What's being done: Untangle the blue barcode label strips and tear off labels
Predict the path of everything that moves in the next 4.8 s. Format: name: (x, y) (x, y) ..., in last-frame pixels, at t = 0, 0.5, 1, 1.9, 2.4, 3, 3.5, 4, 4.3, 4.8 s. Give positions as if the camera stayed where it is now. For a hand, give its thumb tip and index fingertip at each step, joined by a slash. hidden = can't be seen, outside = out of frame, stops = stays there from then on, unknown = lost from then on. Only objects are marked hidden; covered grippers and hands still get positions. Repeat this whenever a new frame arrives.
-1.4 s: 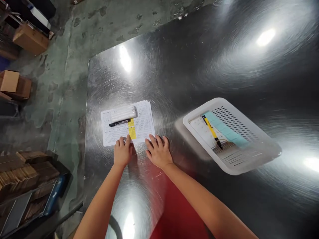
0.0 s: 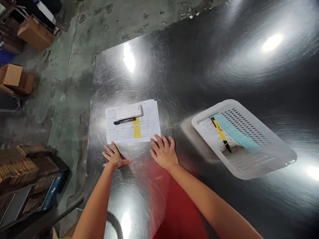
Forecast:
white rectangular power bank: (129, 112) (129, 112) (129, 112) (129, 112) (129, 112) (129, 112) (128, 112) (141, 117) (148, 110) (152, 107)
black marker pen: (125, 121) (125, 121) (125, 121) (125, 121) (125, 121) (125, 121) (124, 122) (136, 124) (143, 117) (145, 112)
left hand: (130, 160)/(111, 143) (130, 160)/(112, 143) (130, 160)/(126, 134) (135, 158)/(130, 133) stops
right hand: (151, 148)/(151, 139) (151, 148)/(151, 139) (151, 149)/(151, 139) (151, 148)/(151, 139) (153, 148)/(152, 141) (135, 120)/(132, 107) (131, 122)/(126, 108) (143, 127)/(141, 113) (149, 120)/(149, 108) (151, 117)/(154, 103)

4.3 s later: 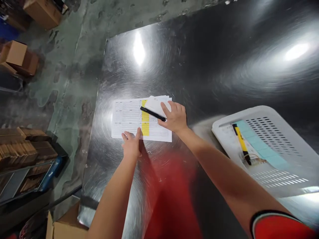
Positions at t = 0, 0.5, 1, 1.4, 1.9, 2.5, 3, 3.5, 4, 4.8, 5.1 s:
white rectangular power bank: (159, 107) (163, 103) stops
black marker pen: (153, 114) (156, 108) stops
right hand: (159, 118)/(161, 104) (161, 114)/(167, 100) stops

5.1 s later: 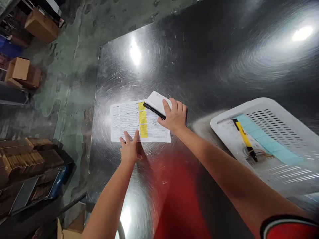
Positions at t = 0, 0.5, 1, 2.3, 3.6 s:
white rectangular power bank: (160, 104) (159, 104) (159, 104) (159, 104) (136, 109)
black marker pen: (155, 111) (154, 111) (154, 112) (155, 112) (135, 118)
right hand: (160, 116)/(164, 100) (158, 117)/(163, 101) (159, 115)/(163, 101) (158, 115)/(162, 101) (148, 130)/(145, 124)

